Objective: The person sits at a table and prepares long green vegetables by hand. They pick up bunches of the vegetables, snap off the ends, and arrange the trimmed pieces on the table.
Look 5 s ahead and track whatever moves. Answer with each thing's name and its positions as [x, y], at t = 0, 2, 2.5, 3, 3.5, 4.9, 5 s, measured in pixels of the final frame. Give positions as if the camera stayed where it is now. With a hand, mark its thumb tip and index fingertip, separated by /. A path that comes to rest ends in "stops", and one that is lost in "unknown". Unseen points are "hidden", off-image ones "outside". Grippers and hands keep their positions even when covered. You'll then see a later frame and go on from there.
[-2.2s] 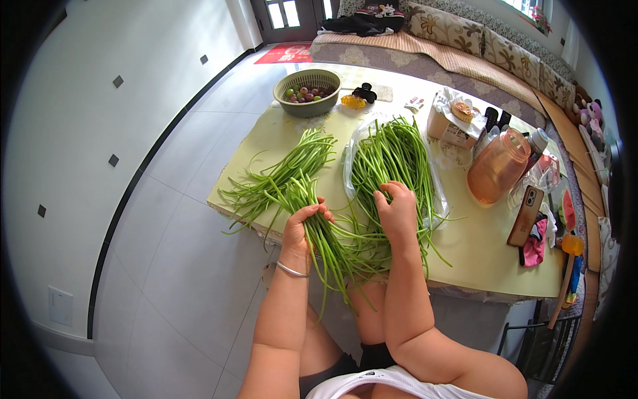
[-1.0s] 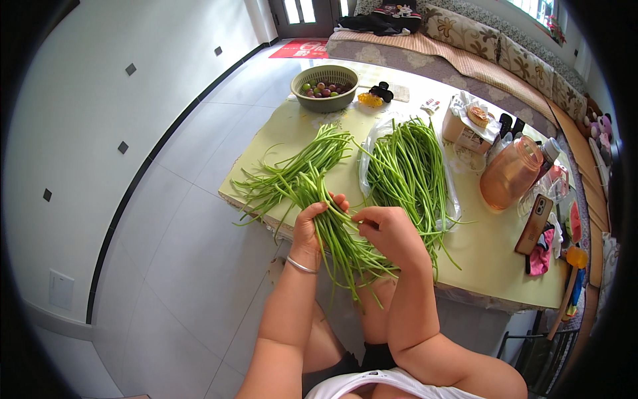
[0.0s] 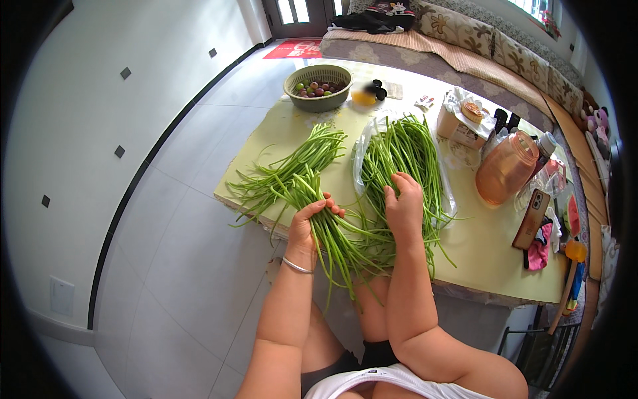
thick bunch of green garlic scapes: [325, 221] [324, 224] [287, 241] [249, 238] [240, 124] [276, 167] [276, 167]
left hand: [322, 203]/[327, 195] [319, 200]/[321, 191] [255, 209]/[265, 189] [208, 194]/[223, 176] [263, 127]/[257, 113] [358, 213]/[353, 199] [360, 216]/[358, 203]
right hand: [388, 189]/[392, 177] [366, 206]/[369, 204] [380, 196]/[379, 191] [354, 210]/[356, 208] [366, 190]/[364, 187] [378, 185]/[375, 182] [375, 187]/[371, 185]

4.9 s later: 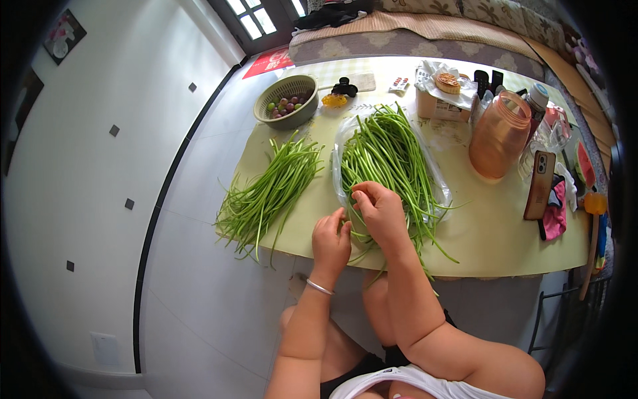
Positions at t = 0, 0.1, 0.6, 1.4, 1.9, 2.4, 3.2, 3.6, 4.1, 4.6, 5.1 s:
loose bunch of green garlic scapes: hidden hidden hidden hidden hidden hidden [370, 199] [359, 210] [346, 223] [301, 234] [344, 244]
left hand: [348, 224]/[341, 210] [349, 227]/[345, 213] [320, 223]/[320, 215] [334, 226]/[330, 218] [332, 230]/[321, 204] [337, 224]/[325, 202] [338, 190]/[354, 181] [332, 194]/[343, 180] [314, 197]/[328, 185] [257, 196]/[262, 185] [322, 197]/[332, 195]
right hand: [358, 194]/[355, 191] [355, 196]/[352, 194] [354, 228]/[357, 221] [348, 214]/[350, 213] [315, 187]/[310, 184] [404, 148]/[420, 144] [377, 207]/[376, 195] [372, 222]/[370, 208] [386, 185]/[393, 181] [404, 159]/[417, 158] [395, 182]/[407, 179]

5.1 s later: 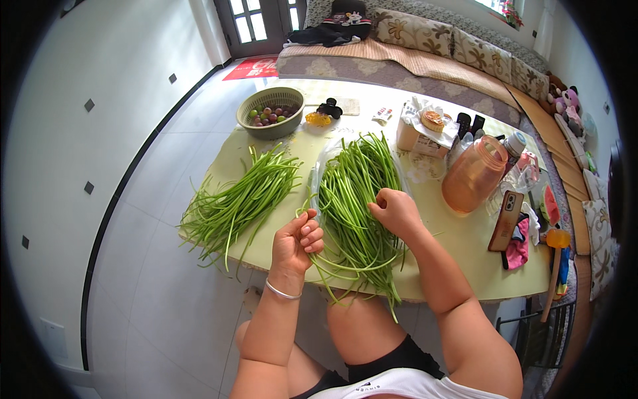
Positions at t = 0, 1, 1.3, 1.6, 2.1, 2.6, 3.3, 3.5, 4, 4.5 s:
loose bunch of green garlic scapes: [319, 261] [318, 247] [316, 252] [322, 257] [320, 262] [319, 251] [308, 260] [310, 261] [324, 256] [318, 260]
left hand: [302, 213]/[312, 212] [289, 202]/[301, 195] [288, 207]/[299, 201] [299, 209]/[314, 204] [303, 210]/[317, 207] [296, 207]/[310, 194] [272, 205]/[284, 203] [281, 205]/[299, 203] [304, 210]/[320, 202] [288, 208]/[306, 201]
right hand: [371, 206]/[383, 205] [340, 250]/[342, 251] [380, 194]/[389, 193] [390, 189]/[403, 188] [387, 186]/[387, 182] [352, 236]/[346, 220] [385, 192]/[397, 187] [390, 189]/[399, 187] [354, 234]/[349, 218] [392, 187]/[405, 188]

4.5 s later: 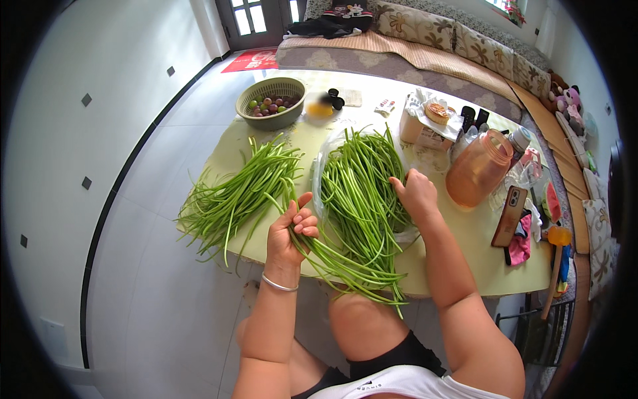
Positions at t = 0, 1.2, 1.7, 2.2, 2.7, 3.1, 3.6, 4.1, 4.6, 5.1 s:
loose bunch of green garlic scapes: [319, 254] [327, 240] [326, 244] [327, 251] [328, 243] [325, 247] [326, 251] [327, 248] [327, 246] [325, 242]
left hand: [289, 200]/[307, 194] [298, 203]/[308, 192] [304, 204]/[313, 195] [305, 208]/[314, 201] [299, 208]/[306, 205] [300, 209]/[305, 209] [304, 210]/[308, 208] [306, 207]/[309, 209] [309, 207]/[314, 207] [297, 209]/[307, 193]
right hand: [394, 180]/[408, 181] [346, 240]/[341, 229] [342, 240]/[340, 230] [395, 179]/[401, 177] [351, 237]/[351, 231] [360, 208]/[364, 206] [357, 215]/[371, 206] [363, 209]/[369, 207] [357, 223]/[362, 219] [349, 230]/[352, 224]

